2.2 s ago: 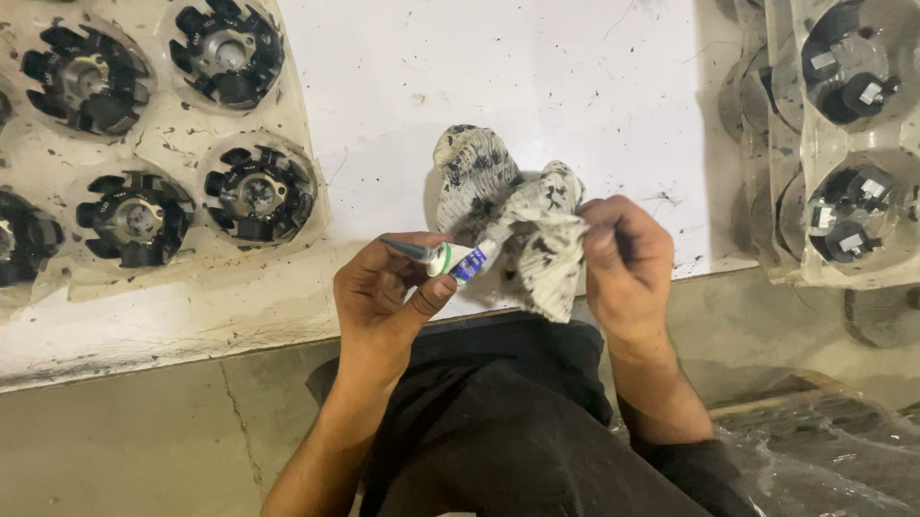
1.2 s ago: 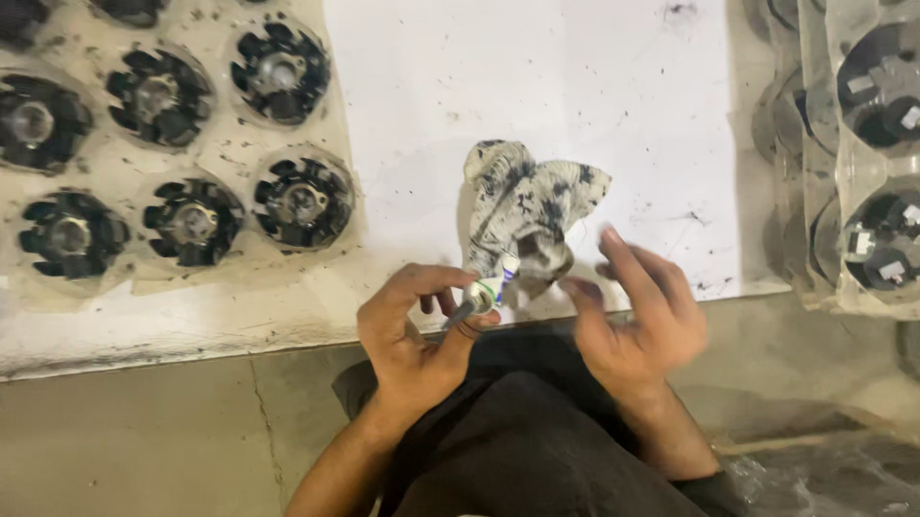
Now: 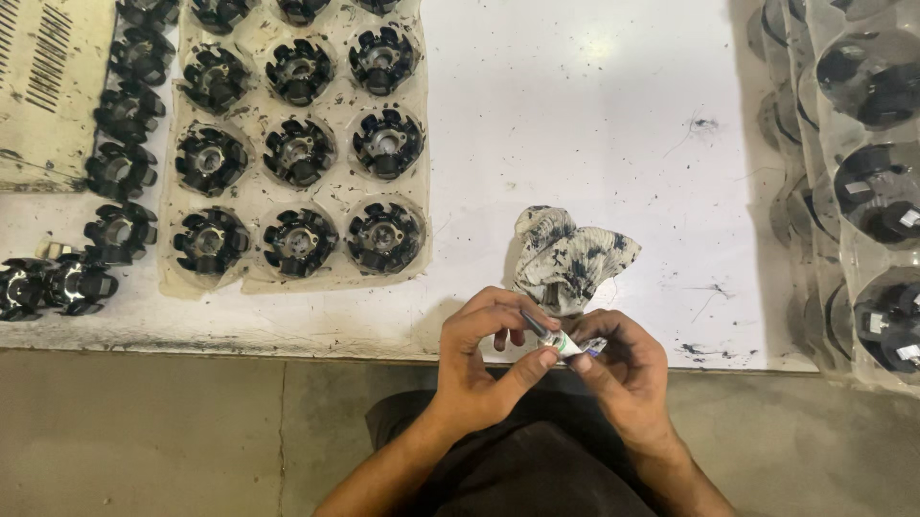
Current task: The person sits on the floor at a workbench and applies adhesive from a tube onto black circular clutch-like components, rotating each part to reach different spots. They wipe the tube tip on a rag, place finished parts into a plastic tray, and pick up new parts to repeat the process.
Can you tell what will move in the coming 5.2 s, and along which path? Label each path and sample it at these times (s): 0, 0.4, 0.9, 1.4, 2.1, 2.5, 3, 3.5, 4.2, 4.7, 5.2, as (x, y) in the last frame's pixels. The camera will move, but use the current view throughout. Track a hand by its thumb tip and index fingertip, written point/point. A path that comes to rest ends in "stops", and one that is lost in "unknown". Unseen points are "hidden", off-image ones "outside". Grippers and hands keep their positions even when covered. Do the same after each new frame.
white adhesive tube with dark nozzle: (565, 345) (578, 349) (586, 352) (573, 345) (573, 345) (575, 346) (579, 342) (575, 341) (576, 332) (612, 319) (666, 332)
left hand: (555, 357)/(532, 333) (564, 359)/(558, 339) (575, 363)/(562, 345) (560, 357)/(548, 340) (558, 351)/(550, 336) (560, 352)/(553, 339) (562, 349)/(552, 336) (558, 346)/(549, 335) (557, 335)/(550, 320) (554, 339)/(523, 298) (551, 330)/(534, 304)
right hand: (581, 355)/(581, 337) (585, 361)/(603, 352) (612, 355)/(614, 347) (586, 354)/(603, 335) (588, 354)/(600, 341) (595, 352)/(603, 343) (596, 341)/(606, 336) (582, 348)/(599, 335) (590, 346)/(599, 326) (626, 330)/(638, 310) (673, 343)/(692, 336)

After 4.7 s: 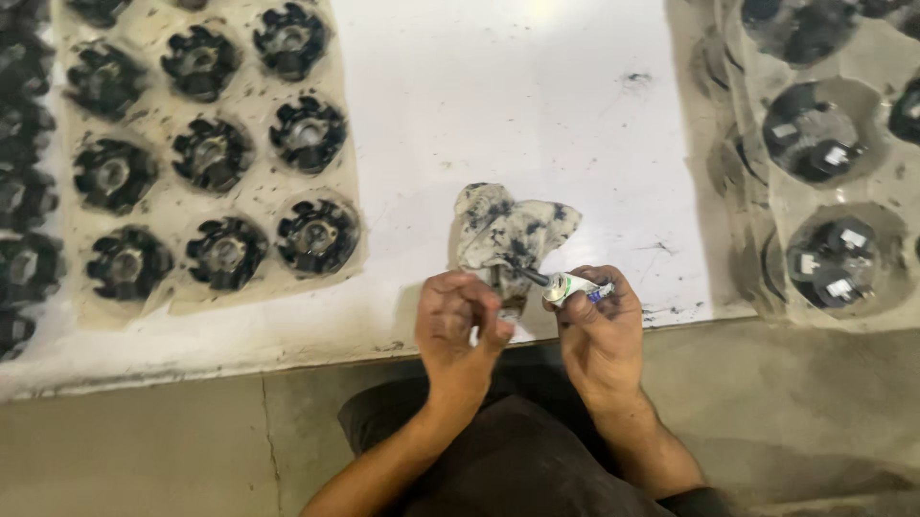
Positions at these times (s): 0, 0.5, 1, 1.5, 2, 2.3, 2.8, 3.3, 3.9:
white adhesive tube with dark nozzle: (566, 287) (619, 294) (526, 323) (513, 328) (506, 337) (507, 341) (497, 346) (514, 343) (527, 327)
stained white rag: (509, 233) (509, 233) (500, 249) (499, 252) (500, 256) (501, 257) (497, 257) stops
left hand: (509, 317)/(474, 280) (502, 310)/(481, 286) (488, 311)/(471, 300) (468, 307)/(434, 297) (468, 306)/(431, 299) (469, 308)/(432, 302) (459, 303)/(426, 299) (470, 312)/(429, 309) (476, 321)/(436, 334)
right hand: (580, 297)/(591, 275) (626, 304)/(644, 295) (537, 331)/(551, 319) (523, 340)/(537, 315) (524, 362)/(546, 363) (522, 364)/(544, 363) (534, 367)/(540, 358) (555, 350)/(535, 341) (536, 337)/(533, 316)

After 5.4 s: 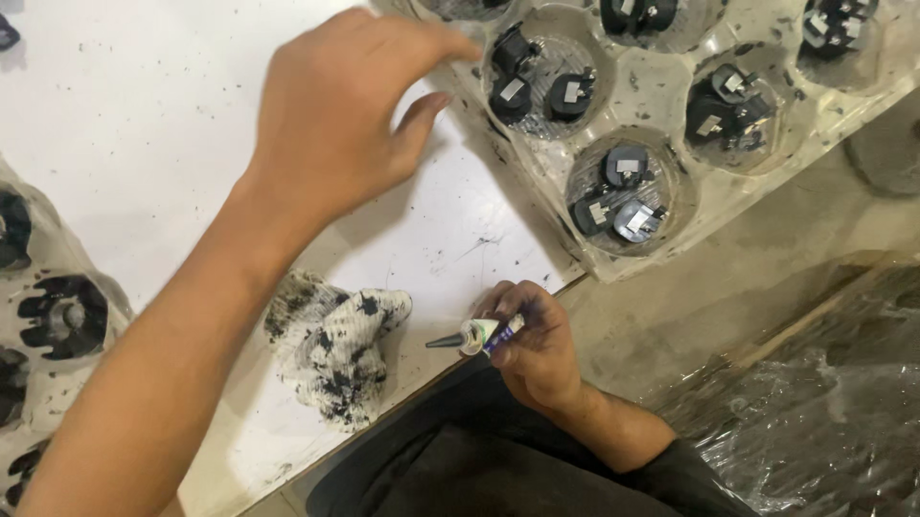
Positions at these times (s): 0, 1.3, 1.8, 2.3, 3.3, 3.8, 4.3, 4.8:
white adhesive tube with dark nozzle: (482, 335) (483, 359) (475, 360) (471, 360) (458, 355) (475, 355) (460, 375) (466, 371)
small round black component: (513, 50) (366, 349) (380, 357) (386, 355) (375, 349) (391, 368) (403, 379) (409, 374)
left hand: (428, 95)/(452, 66) (395, 355)/(355, 313) (392, 369)/(355, 334) (395, 374)/(359, 334) (397, 366)/(356, 327) (377, 399)/(391, 343) (378, 403)/(412, 347) (385, 400)/(414, 344)
right hand: (499, 358)/(502, 315) (477, 384)/(513, 361) (474, 369)/(500, 367) (471, 361)/(492, 372) (466, 360)/(480, 365) (460, 378)/(508, 349) (453, 394)/(475, 386) (469, 373)/(481, 381)

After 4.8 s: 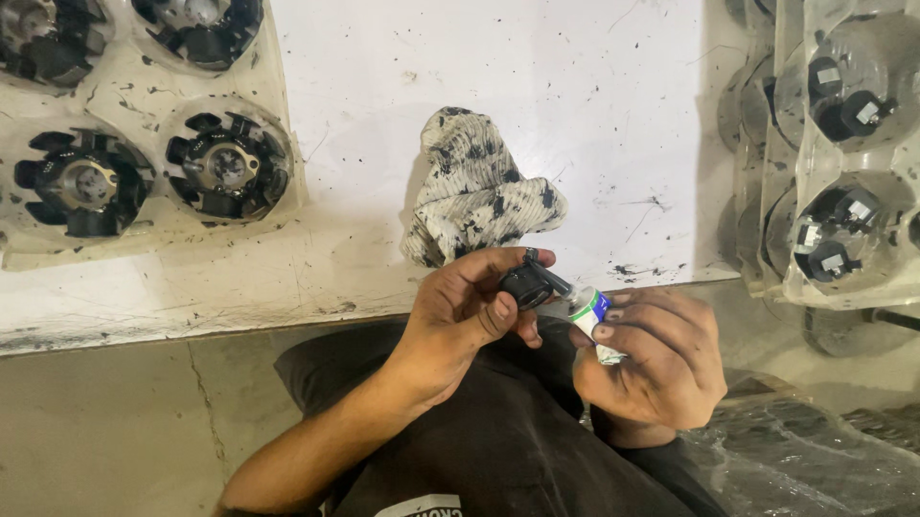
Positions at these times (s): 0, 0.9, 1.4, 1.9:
white adhesive tube with dark nozzle: (591, 310) (683, 341) (788, 381) (803, 370)
small round black component: (526, 284) (542, 214) (685, 131) (819, 53)
left hand: (506, 297)/(532, 259) (541, 236)/(545, 180) unknown
right hand: (586, 313)/(611, 326) (670, 345)/(713, 353) (792, 406)/(820, 403) (789, 392)/(827, 390)

